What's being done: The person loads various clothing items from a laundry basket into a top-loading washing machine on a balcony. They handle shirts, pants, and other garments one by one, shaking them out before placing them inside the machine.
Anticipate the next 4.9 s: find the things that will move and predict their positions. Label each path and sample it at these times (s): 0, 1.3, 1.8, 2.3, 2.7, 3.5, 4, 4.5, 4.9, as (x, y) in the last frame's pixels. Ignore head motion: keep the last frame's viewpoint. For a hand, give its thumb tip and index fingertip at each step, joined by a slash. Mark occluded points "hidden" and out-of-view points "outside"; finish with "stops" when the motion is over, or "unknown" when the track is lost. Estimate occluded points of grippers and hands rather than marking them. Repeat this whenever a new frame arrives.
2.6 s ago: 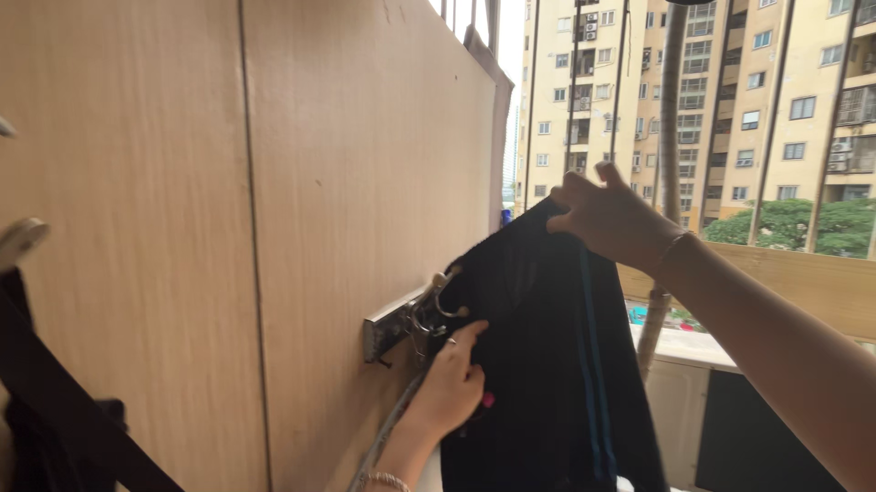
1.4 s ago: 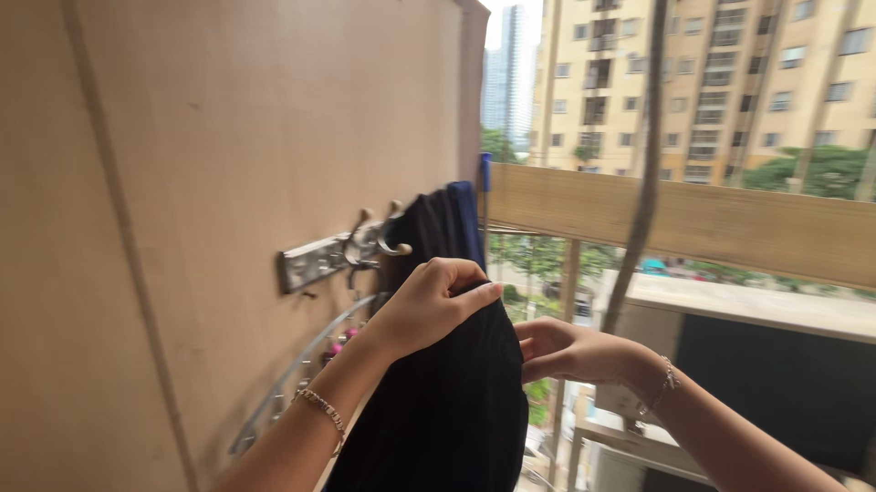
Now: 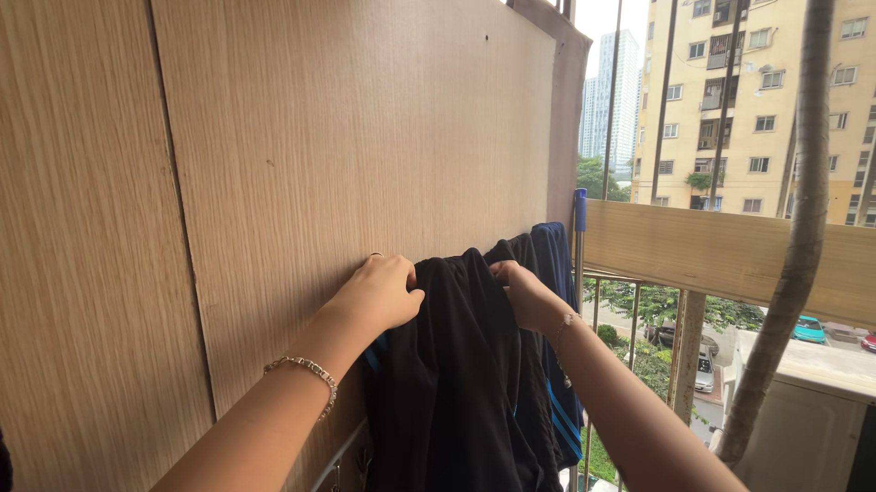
black shorts with blue stripes: (445, 369) (438, 391) (371, 346) stops
black shorts with red stripes: (527, 348) (501, 358) (559, 375) (705, 452) outside outside (659, 407) (515, 341) (520, 337)
navy shorts with light blue stripes: (558, 335) (558, 335) (558, 335) (558, 335) (558, 335) (558, 335) (558, 335) (558, 335) (557, 278)
left hand: (417, 295)/(408, 285) (426, 285)/(421, 288) (492, 283)/(517, 280) (579, 349)/(589, 310) outside/(847, 442) (612, 290)/(605, 289) (536, 273)/(530, 265) (486, 271)/(485, 262) (497, 286)/(485, 283)
right hand: (488, 279)/(477, 274) (525, 241)/(526, 233) (610, 199)/(596, 196) (733, 204)/(704, 221) outside/(852, 243) (852, 389)/(832, 390) (655, 260)/(639, 264) (535, 265)/(518, 260) (552, 290)/(553, 302)

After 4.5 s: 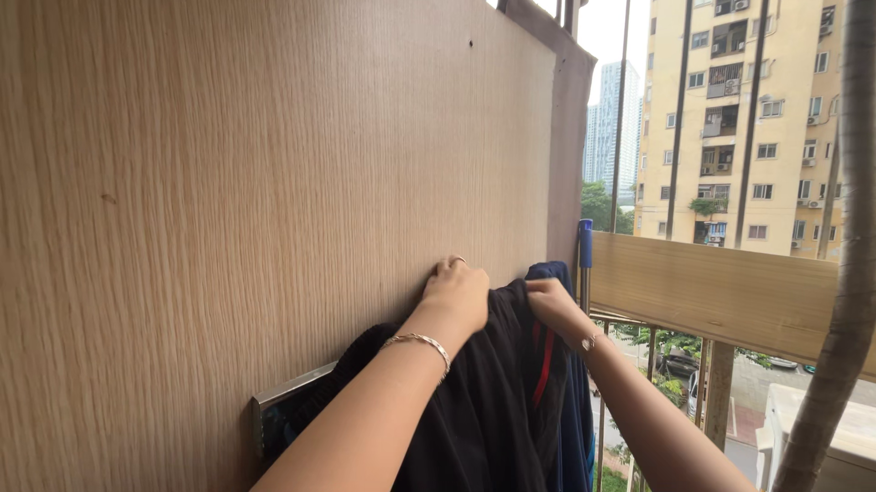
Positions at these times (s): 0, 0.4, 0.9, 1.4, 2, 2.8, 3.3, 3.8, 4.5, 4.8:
black shorts with red stripes: (493, 390) (496, 390) (485, 401) (486, 442) (541, 378) stops
navy shorts with light blue stripes: (571, 383) (549, 315) (562, 332) (634, 364) (853, 405) (708, 459) (695, 395) (658, 396) (667, 372) (583, 345)
left hand: (473, 299)/(472, 288) (484, 316)/(471, 311) (494, 293)/(478, 295) (506, 289)/(500, 290) (754, 459)/(729, 413) (630, 362)/(615, 380) (665, 329)/(637, 308) (681, 339)/(652, 315) (678, 348)/(654, 335) (537, 244)/(534, 229)
right hand: (529, 293)/(510, 287) (548, 321)/(548, 333) (586, 279)/(586, 282) (686, 238)/(708, 225) outside (791, 322)/(782, 323) (656, 250)/(648, 248) (680, 232)/(672, 232) (666, 231)/(669, 232) (648, 214)/(650, 210)

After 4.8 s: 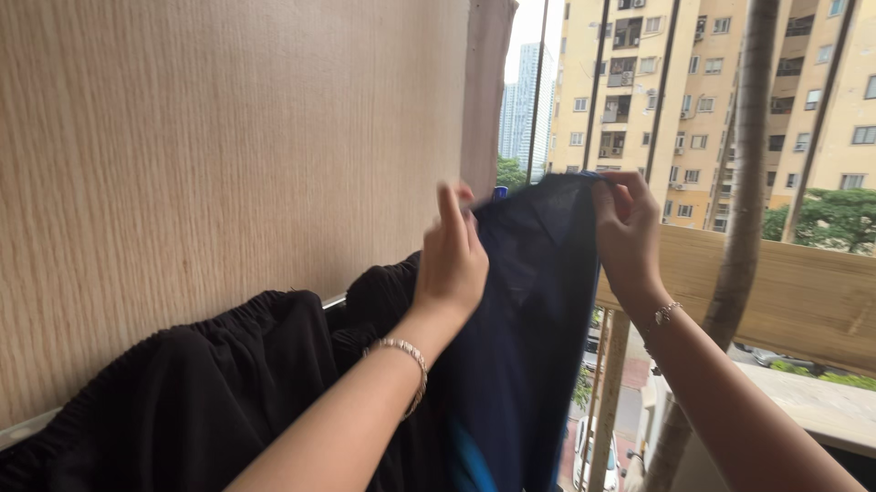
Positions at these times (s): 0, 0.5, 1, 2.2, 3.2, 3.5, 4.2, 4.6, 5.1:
navy shorts with light blue stripes: (520, 335) (479, 357) (509, 386) hidden hidden hidden hidden hidden hidden
left hand: (476, 223)/(474, 206) (455, 268)/(458, 255) (491, 314)/(488, 305) outside outside outside outside outside outside
right hand: (593, 189)/(595, 185) (481, 236)/(478, 231) (634, 450)/(625, 454) outside outside outside unknown

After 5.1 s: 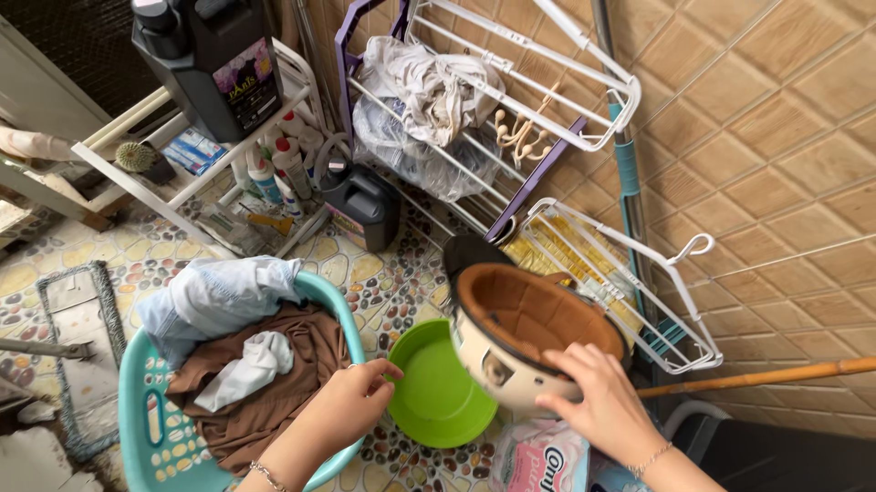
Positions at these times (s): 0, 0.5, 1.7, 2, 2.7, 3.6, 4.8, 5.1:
cream helmet with brown lining: (531, 332) (519, 361) (431, 386) stops
white sock: (249, 369) (249, 369) (249, 369) (249, 369) (245, 389) hidden hidden hidden
left hand: (386, 388)/(393, 377) (406, 387)/(413, 376) (286, 404)/(277, 354) (225, 421)/(202, 368) (171, 491)/(129, 440) unknown
right hand: (542, 403)/(549, 354) (551, 416)/(549, 374) (410, 348)/(400, 341) (296, 378)/(286, 380) (243, 385)/(238, 359) unknown

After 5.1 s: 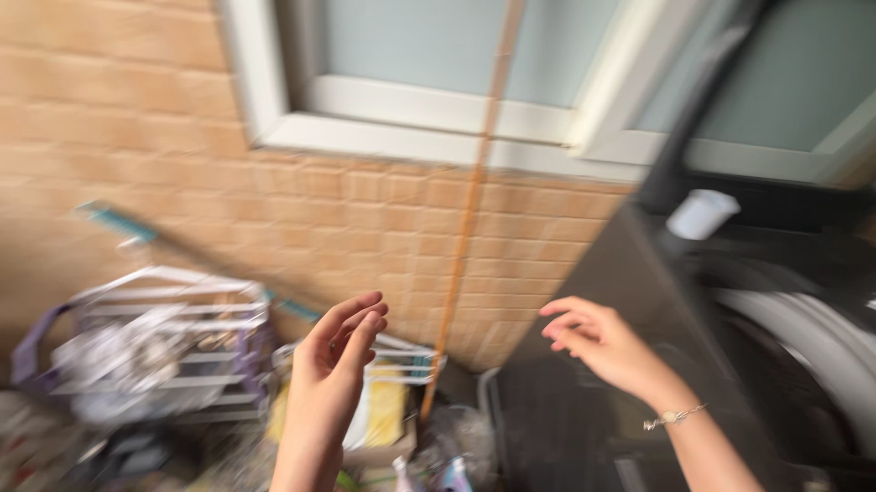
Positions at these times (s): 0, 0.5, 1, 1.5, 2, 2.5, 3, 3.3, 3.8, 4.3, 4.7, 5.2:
brown garment: outside outside outside outside outside outside (3, 476) outside outside (455, 376) outside outside
left hand: (373, 317)/(378, 298) outside outside outside outside outside outside outside unknown
right hand: (558, 331)/(542, 317) (267, 447)/(261, 440) outside outside outside outside outside outside (162, 486)/(127, 487) (581, 322)/(522, 277) outside outside

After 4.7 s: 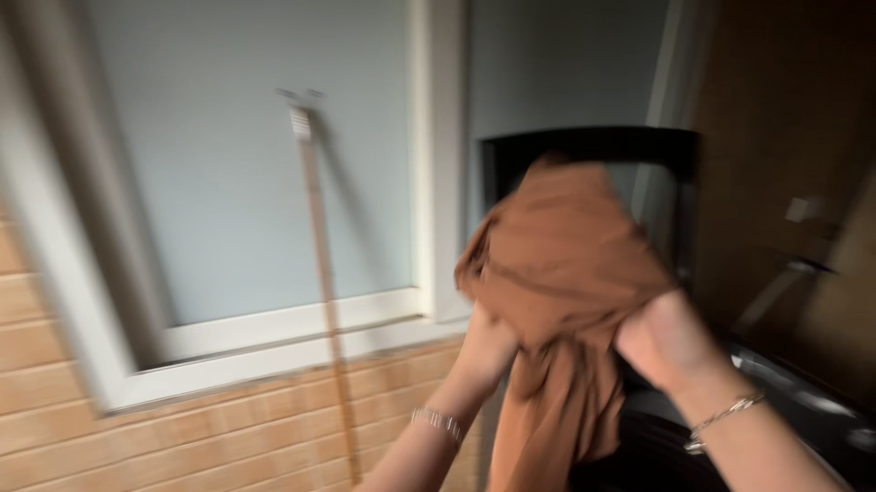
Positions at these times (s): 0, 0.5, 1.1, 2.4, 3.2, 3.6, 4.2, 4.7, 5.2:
brown garment: (564, 294) (660, 350) (643, 463) hidden hidden hidden hidden hidden hidden
left hand: (533, 312)/(525, 274) (643, 371)/(623, 308) (544, 377)/(544, 370) unknown
right hand: (633, 250)/(594, 235) (731, 334)/(718, 283) (581, 373)/(566, 353) outside outside outside outside outside unknown

